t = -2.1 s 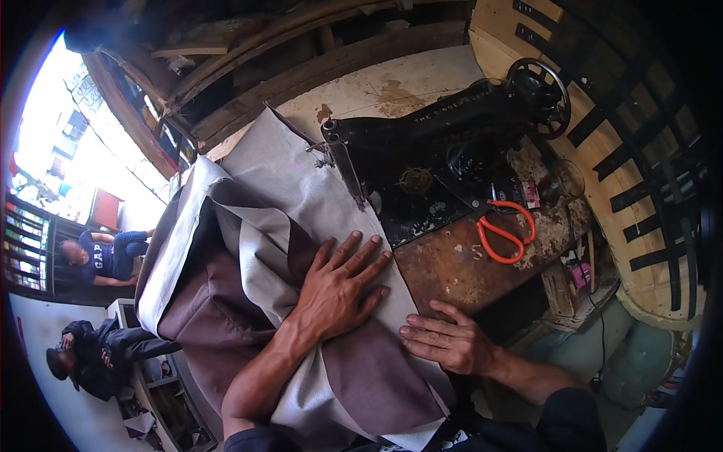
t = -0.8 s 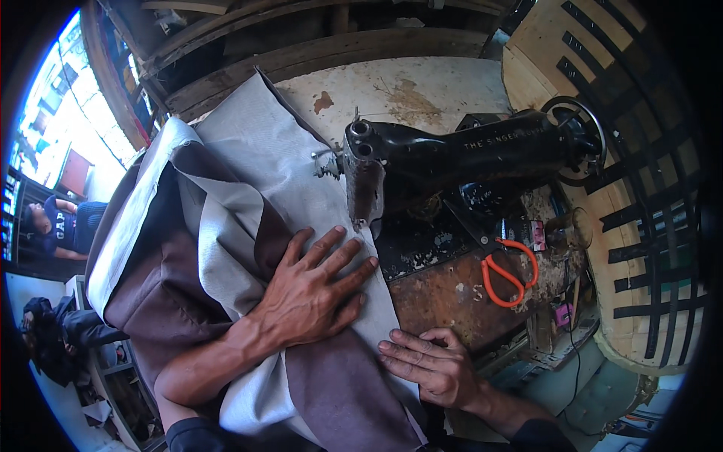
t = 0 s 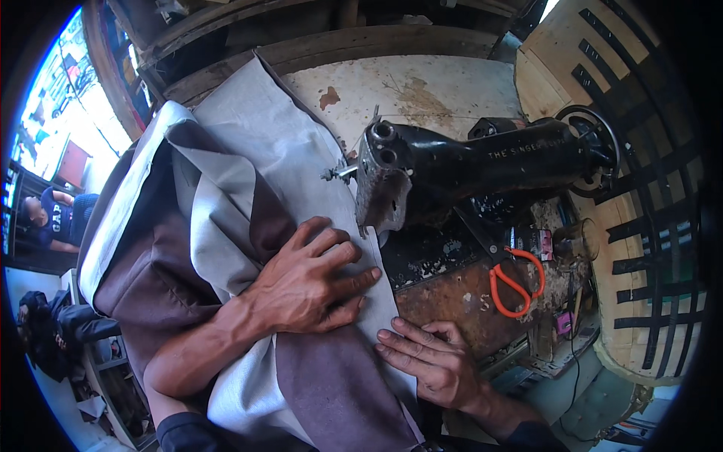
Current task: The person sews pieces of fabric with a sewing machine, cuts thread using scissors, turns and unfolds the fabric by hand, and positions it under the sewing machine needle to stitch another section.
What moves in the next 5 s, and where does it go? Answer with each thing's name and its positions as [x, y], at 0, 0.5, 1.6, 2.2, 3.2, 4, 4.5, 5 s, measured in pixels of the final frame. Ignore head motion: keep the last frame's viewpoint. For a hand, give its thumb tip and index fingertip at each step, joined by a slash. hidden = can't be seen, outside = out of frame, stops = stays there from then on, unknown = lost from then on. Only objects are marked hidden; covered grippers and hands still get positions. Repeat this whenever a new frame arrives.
brown and grey fabric cover: [251, 258] [240, 257] [264, 296] [247, 310] [248, 307] [250, 290] [246, 274] [237, 268]
left hand: [355, 303]/[372, 275] [346, 283]/[367, 263] [337, 265]/[348, 251] [331, 389]/[283, 361] [375, 363]/[386, 311] [361, 340]/[378, 301] [350, 320]/[371, 284] [345, 298]/[367, 265]
right hand: [416, 363]/[386, 352] [416, 347]/[379, 334] [389, 366]/[375, 350] [354, 381]/[338, 363] [400, 381]/[378, 366] [391, 387]/[377, 359] [383, 376]/[370, 344] [378, 361]/[365, 322]

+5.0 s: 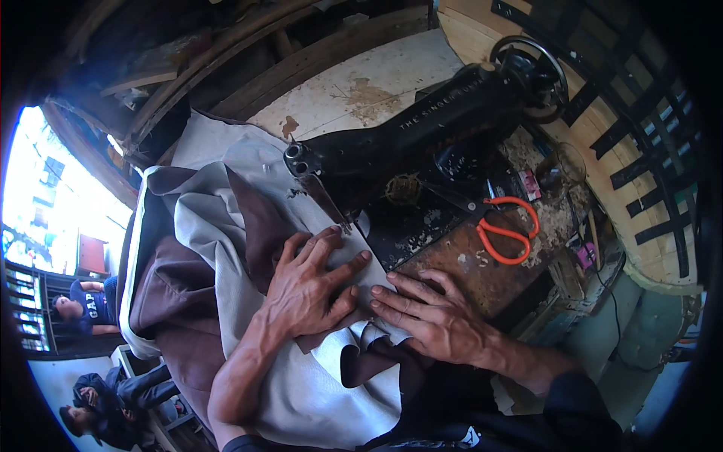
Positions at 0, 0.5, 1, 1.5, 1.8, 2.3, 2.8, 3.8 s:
brown and grey fabric cover: [254, 288] [263, 282] [253, 271] [265, 300] [268, 319] [279, 325] [270, 326] [251, 327]
left hand: [353, 289]/[364, 255] [345, 277]/[359, 242] [336, 262]/[351, 241] [360, 300]/[365, 268] [372, 306]/[373, 285] [360, 297]/[359, 283] [367, 299]/[375, 282] [380, 298]/[382, 281]
right hand: [402, 339]/[377, 306] [394, 324]/[372, 291] [387, 305]/[357, 272] [380, 290]/[362, 261] [402, 327]/[399, 300] [402, 347]/[396, 329] [406, 345]/[400, 328] [409, 324]/[402, 311]

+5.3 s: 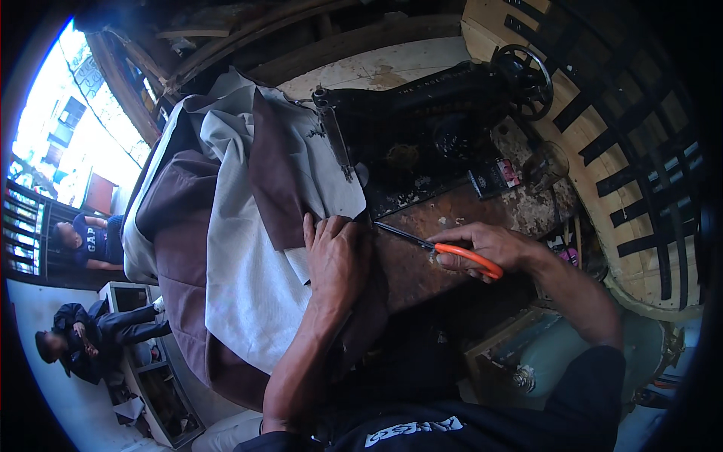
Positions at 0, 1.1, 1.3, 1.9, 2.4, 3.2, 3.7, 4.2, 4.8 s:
brown and grey fabric cover: [254, 237] [249, 236] [252, 235] [252, 235] [260, 234] [261, 217] [263, 209] [260, 203] [257, 203]
orange-handled scissors: [447, 252] [444, 256] [446, 257] [476, 198] [460, 192] stops
left hand: [362, 237]/[362, 229] [366, 240]/[359, 230] [367, 238]/[361, 230] [360, 238]/[361, 223] [363, 243]/[367, 227] [356, 258]/[367, 230] [351, 245]/[362, 220] [348, 233]/[359, 207] [346, 221]/[353, 195]
right hand: [437, 264]/[433, 246] [435, 265]/[428, 252] [435, 266]/[427, 254] [449, 223]/[443, 195] [391, 252]/[381, 226] [390, 257]/[378, 227] [388, 246]/[376, 217] [385, 234]/[373, 204] [382, 222]/[369, 190]

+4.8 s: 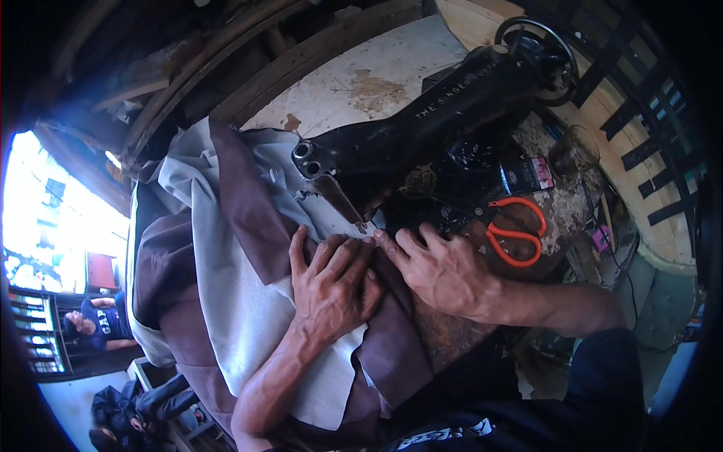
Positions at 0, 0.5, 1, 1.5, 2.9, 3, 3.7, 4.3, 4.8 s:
brown and grey fabric cover: [260, 282] [261, 281] [262, 278] [262, 280] [258, 281] [259, 277] [255, 284] [256, 295] [248, 313]
right hand: [409, 263]/[386, 230] [405, 260]/[379, 226] [406, 254]/[377, 225] [406, 251]/[377, 225] [361, 145]/[334, 147] [357, 159]/[337, 152] [368, 137]/[335, 137] [522, 8]/[531, 22] [546, 27]/[542, 27]

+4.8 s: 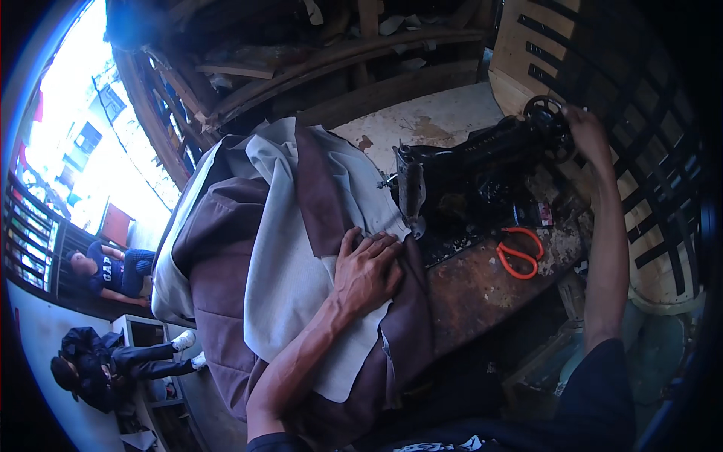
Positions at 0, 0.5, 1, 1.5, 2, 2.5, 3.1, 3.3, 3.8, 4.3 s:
brown and grey fabric cover: [294, 277] [290, 278] [286, 280] [269, 300] [264, 301] [259, 310] [325, 391] [347, 380] [347, 391] [335, 392]
orange-handled scissors: [507, 242] [507, 242] [507, 242] [505, 243] [412, 336] [462, 279] [499, 234] stops
right hand: [563, 103]/[562, 103] [565, 99]/[560, 111] [547, 87]/[552, 98] [524, 266]/[508, 232] [424, 328]/[413, 341] [458, 295]/[470, 260] [427, 288]/[434, 287] [502, 349]/[509, 354] [494, 341]/[494, 318] [489, 321]/[476, 320]

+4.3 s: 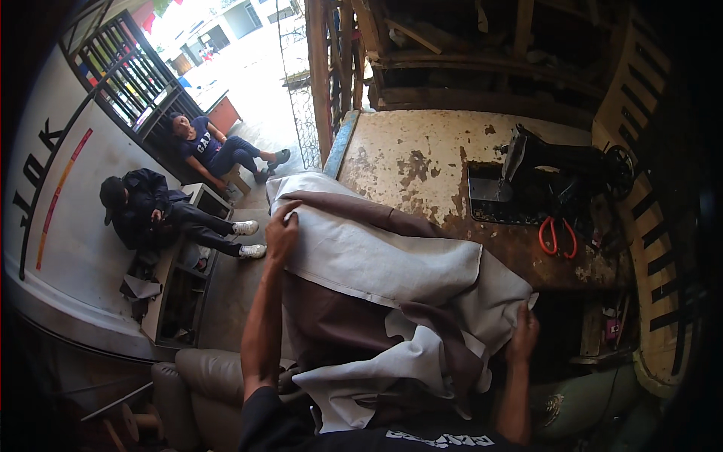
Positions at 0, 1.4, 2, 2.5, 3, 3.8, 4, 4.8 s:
brown and grey fabric cover: [384, 294] [347, 250] [455, 232] [434, 253] [425, 242] [421, 258] [409, 260] [426, 157]
left hand: [295, 214]/[300, 201] [104, 178]/[105, 175] outside [478, 139]/[480, 137] [420, 75]/[419, 72] [432, 173]/[437, 144] [335, 220]/[330, 162] [439, 15]/[430, 15]
right hand: [526, 304]/[515, 302] [647, 236]/[640, 226] [561, 445]/[563, 439] outside [483, 212]/[490, 204] [478, 318]/[482, 326] [478, 315]/[482, 322] [454, 347]/[453, 346]

